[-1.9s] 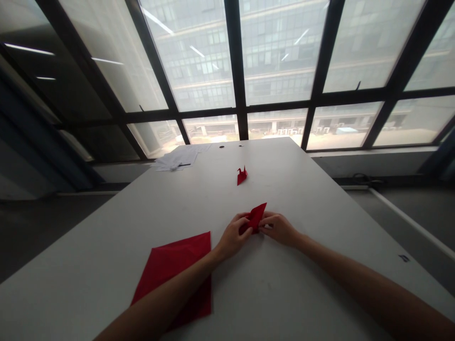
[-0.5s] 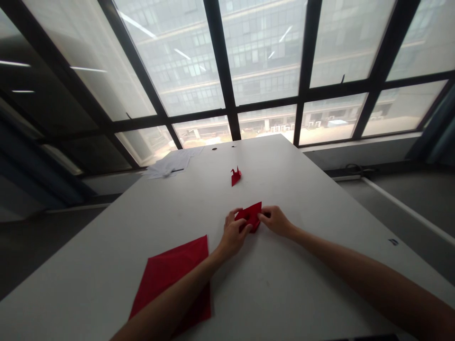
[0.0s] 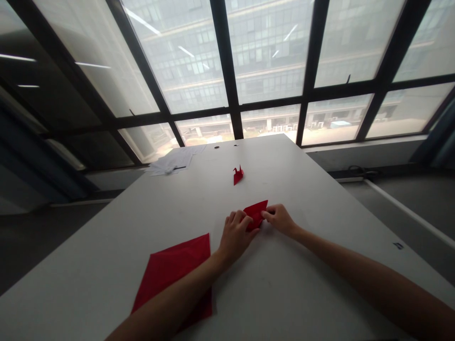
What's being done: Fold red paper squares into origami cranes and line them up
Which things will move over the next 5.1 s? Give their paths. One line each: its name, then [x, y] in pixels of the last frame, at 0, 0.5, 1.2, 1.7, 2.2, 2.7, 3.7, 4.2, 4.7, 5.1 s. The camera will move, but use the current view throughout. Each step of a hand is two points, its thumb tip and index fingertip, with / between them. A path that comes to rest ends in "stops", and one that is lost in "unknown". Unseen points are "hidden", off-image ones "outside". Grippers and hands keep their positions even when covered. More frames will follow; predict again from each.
left hand: [258, 229]/[253, 225] [253, 226]/[252, 226] [254, 233]/[260, 225] [257, 234]/[255, 217] [258, 238]/[255, 218] [259, 239]/[255, 218] [250, 236]/[254, 220] [245, 224]/[253, 220] [239, 214]/[244, 212] [256, 238]/[258, 219]
right hand: [263, 213]/[267, 222] [259, 217]/[263, 225] [269, 208]/[271, 200] [270, 210]/[266, 201] [258, 227]/[258, 210] [268, 211]/[272, 200] [257, 228]/[254, 211] [258, 227]/[254, 214] [266, 209]/[263, 207] [267, 210]/[264, 211]

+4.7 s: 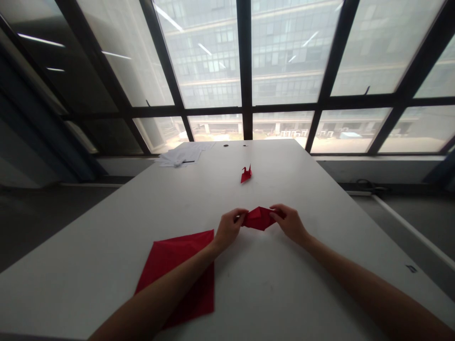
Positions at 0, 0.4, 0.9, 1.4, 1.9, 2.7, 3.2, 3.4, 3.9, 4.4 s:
left hand: [245, 213]/[250, 212] [260, 239]/[264, 221] [259, 240]/[263, 220] [261, 239]/[259, 218] [256, 228]/[256, 213] [240, 217]/[246, 216] [251, 222]/[252, 220] [246, 216]/[249, 217] [239, 216]/[244, 216] [240, 218]/[245, 215]
right hand: [273, 212]/[269, 210] [273, 214]/[269, 213] [268, 223]/[274, 209] [267, 224]/[273, 209] [258, 232]/[258, 214] [261, 231]/[257, 214] [266, 224]/[261, 224] [269, 225]/[264, 228] [262, 233]/[258, 234] [262, 229]/[260, 231]

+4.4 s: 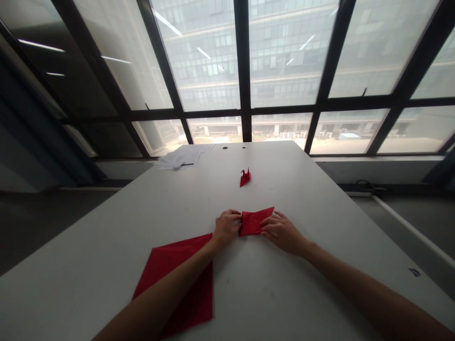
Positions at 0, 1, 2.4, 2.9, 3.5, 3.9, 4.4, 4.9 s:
left hand: [240, 222]/[245, 219] [247, 221]/[250, 220] [250, 225]/[258, 222] [254, 235]/[259, 230] [261, 238]/[262, 224] [261, 238]/[258, 228] [259, 238]/[259, 231] [253, 230]/[254, 229]
right hand: [262, 232]/[260, 234] [267, 227]/[266, 233] [265, 231]/[259, 229] [266, 233]/[257, 231] [266, 231]/[259, 230] [267, 232]/[258, 232] [265, 231]/[261, 221] [272, 223]/[273, 226]

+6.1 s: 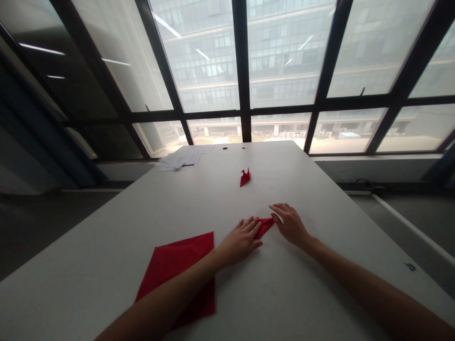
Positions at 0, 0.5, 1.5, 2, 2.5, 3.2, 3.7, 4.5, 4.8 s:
partly folded red origami paper: [260, 227] [260, 227] [261, 234] [263, 235] [266, 242] [263, 244] [261, 244] [257, 237] [259, 233]
right hand: [273, 214]/[268, 208] [266, 232]/[278, 214] [268, 225]/[270, 215] [267, 224]/[266, 215] [266, 226]/[264, 222] [262, 223]/[261, 214] [258, 232]/[257, 235] [255, 242]/[255, 241] [257, 236]/[257, 234]

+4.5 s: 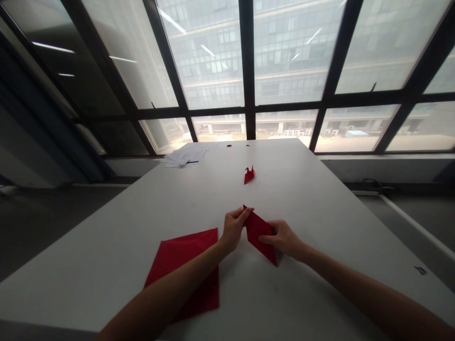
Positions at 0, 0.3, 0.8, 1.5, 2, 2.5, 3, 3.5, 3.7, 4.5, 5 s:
partly folded red origami paper: [260, 235] [263, 230] [261, 234] [268, 229] [268, 230] [263, 221] [263, 223] [262, 219] [263, 220] [264, 219] [264, 223]
left hand: [251, 209]/[254, 211] [260, 219]/[265, 223] [260, 219]/[262, 223] [252, 212]/[250, 203] [264, 234]/[270, 227] [261, 232]/[261, 230] [256, 226]/[265, 224] [257, 232]/[267, 225] [257, 232]/[266, 226] [253, 239]/[242, 220] [263, 237]/[266, 227]
right hand: [258, 240]/[259, 238] [261, 233]/[260, 231] [260, 230]/[259, 234] [270, 218]/[269, 217] [276, 220]/[270, 222] [270, 225]/[267, 226] [270, 220]/[270, 221] [262, 242]/[261, 220] [267, 235]/[275, 214] [262, 238]/[262, 218] [276, 217]/[271, 216]

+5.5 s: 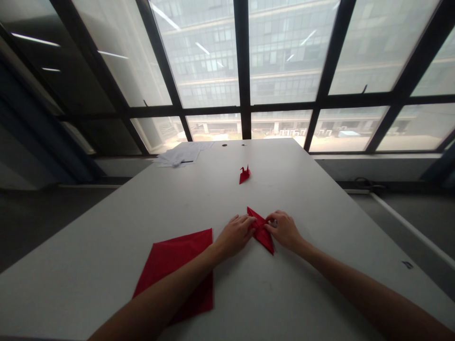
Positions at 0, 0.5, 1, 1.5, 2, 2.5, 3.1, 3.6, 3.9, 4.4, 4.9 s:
partly folded red origami paper: [260, 230] [260, 231] [257, 236] [260, 238] [259, 238] [259, 238] [256, 233] [257, 233] [257, 231] [253, 225] [252, 223]
left hand: [255, 229]/[259, 221] [255, 232]/[260, 223] [255, 232]/[261, 222] [260, 242]/[266, 231] [258, 241]/[268, 231] [259, 240]/[266, 230] [265, 271]/[266, 237] [262, 241]/[263, 225] [263, 252]/[265, 230] [251, 235]/[259, 232] [243, 210]/[251, 215]
right hand: [267, 223]/[266, 223] [262, 228]/[256, 229] [261, 226]/[256, 226] [265, 224]/[257, 219] [265, 225]/[258, 215] [265, 219]/[257, 209] [263, 224]/[256, 214] [262, 224]/[256, 214] [267, 219]/[260, 209] [267, 220]/[259, 217] [268, 215]/[264, 216]

